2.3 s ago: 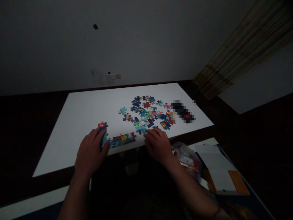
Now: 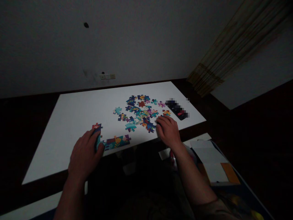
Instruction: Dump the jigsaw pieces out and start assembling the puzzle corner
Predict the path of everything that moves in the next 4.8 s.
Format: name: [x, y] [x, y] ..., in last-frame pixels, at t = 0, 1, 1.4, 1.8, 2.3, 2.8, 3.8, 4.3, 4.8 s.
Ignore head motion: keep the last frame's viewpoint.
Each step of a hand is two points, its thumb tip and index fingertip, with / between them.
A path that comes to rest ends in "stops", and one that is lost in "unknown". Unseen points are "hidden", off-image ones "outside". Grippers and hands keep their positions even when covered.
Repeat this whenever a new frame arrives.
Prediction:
purple edge jigsaw piece: hidden hidden [147, 110] [99, 121] [94, 122] stops
left hand: [102, 144]/[102, 131] [101, 143]/[101, 131] [98, 146]/[99, 134] [96, 149]/[96, 137] [94, 150]/[94, 139] [95, 149]/[96, 139] [101, 144]/[100, 133] stops
right hand: [159, 125]/[156, 120] [151, 118]/[145, 113] [148, 114]/[148, 113] [99, 121]/[96, 118] [93, 122]/[88, 121] [114, 115]/[108, 112] [161, 136]/[158, 130] [130, 146]/[126, 136] [158, 137]/[156, 133]

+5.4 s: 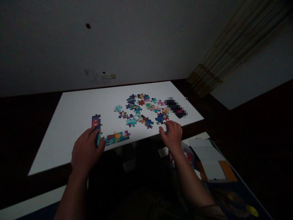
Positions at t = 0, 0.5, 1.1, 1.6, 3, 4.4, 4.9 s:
blue edge jigsaw piece: [160, 119] [157, 119] [154, 119] [97, 112] [94, 115] [91, 113] [135, 127]
left hand: [103, 139]/[102, 129] [103, 138]/[100, 130] [101, 140]/[101, 130] [97, 143]/[97, 134] [99, 125]/[96, 115] [100, 129]/[96, 119] [102, 129]/[96, 119]
right hand: [162, 128]/[164, 123] [158, 124]/[161, 118] [158, 120]/[158, 118] [98, 111]/[96, 109] [132, 137]/[128, 135] [91, 114]/[90, 111] [134, 130]/[132, 125]

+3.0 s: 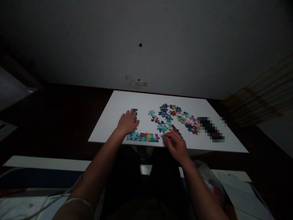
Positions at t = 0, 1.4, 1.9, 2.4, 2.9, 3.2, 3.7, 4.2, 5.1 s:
blue edge jigsaw piece: [135, 111] [133, 109] [169, 132] [186, 133] [186, 134] [186, 134] [185, 134] [182, 134] [182, 134]
right hand: [167, 139]/[164, 137] [134, 110]/[134, 108] [170, 134]/[169, 129] [188, 133]/[187, 131] [189, 134]/[187, 133] [189, 134]/[186, 133] [189, 134]/[186, 133] [184, 143]/[182, 142] [195, 135]/[193, 131]

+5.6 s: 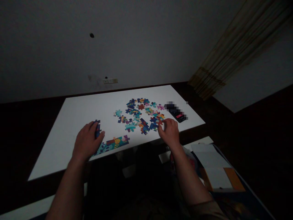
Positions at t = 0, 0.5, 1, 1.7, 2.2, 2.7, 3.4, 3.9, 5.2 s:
green and yellow jigsaw piece: [150, 111] [150, 111] [150, 111] [148, 110] [152, 114] [162, 117] [163, 117] [153, 111] hidden
left hand: [103, 132]/[99, 123] [103, 133]/[100, 123] [103, 132]/[99, 123] [102, 132]/[98, 123] [102, 132]/[98, 122] [102, 132]/[98, 123] [101, 133]/[99, 123] [100, 133]/[97, 124] [98, 135]/[96, 125]
right hand: [161, 125]/[162, 121] [163, 124]/[160, 121] [164, 119]/[166, 114] [151, 113]/[151, 110] [155, 115]/[154, 111] [166, 117]/[166, 117] [167, 118]/[164, 118] [152, 115]/[153, 111] [132, 116]/[134, 112]

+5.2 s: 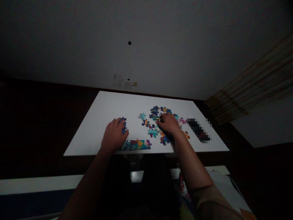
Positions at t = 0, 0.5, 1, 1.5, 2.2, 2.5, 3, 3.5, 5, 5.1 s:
navy jigsaw piece with yellow stripe: [158, 119] [166, 121] [172, 124] [176, 126] [173, 123] [172, 123] [171, 126] [171, 127] hidden hidden
left hand: [127, 130]/[126, 121] [127, 129]/[127, 121] [128, 130]/[127, 121] [127, 126]/[127, 120] [129, 143]/[130, 132] [127, 143]/[129, 132] [126, 142]/[126, 132] [126, 142]/[130, 129] [124, 142]/[125, 133] [124, 142]/[125, 133]
right hand: [157, 121]/[160, 119] [169, 120]/[169, 119] [179, 124]/[176, 122] [184, 126]/[181, 122] [181, 126]/[179, 123] [180, 126]/[178, 123] [178, 126]/[175, 124] [177, 126]/[174, 125] [159, 114]/[155, 109] [160, 116]/[156, 111]

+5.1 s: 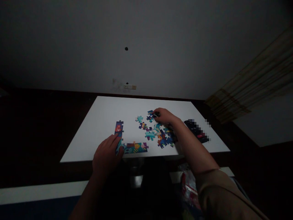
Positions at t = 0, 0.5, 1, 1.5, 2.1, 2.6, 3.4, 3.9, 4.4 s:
yellow and purple jigsaw piece: hidden [166, 114] [161, 122] hidden hidden hidden hidden hidden hidden
right hand: [157, 118]/[153, 114] [168, 116]/[165, 114] [172, 126]/[166, 123] [184, 135]/[178, 132] stops

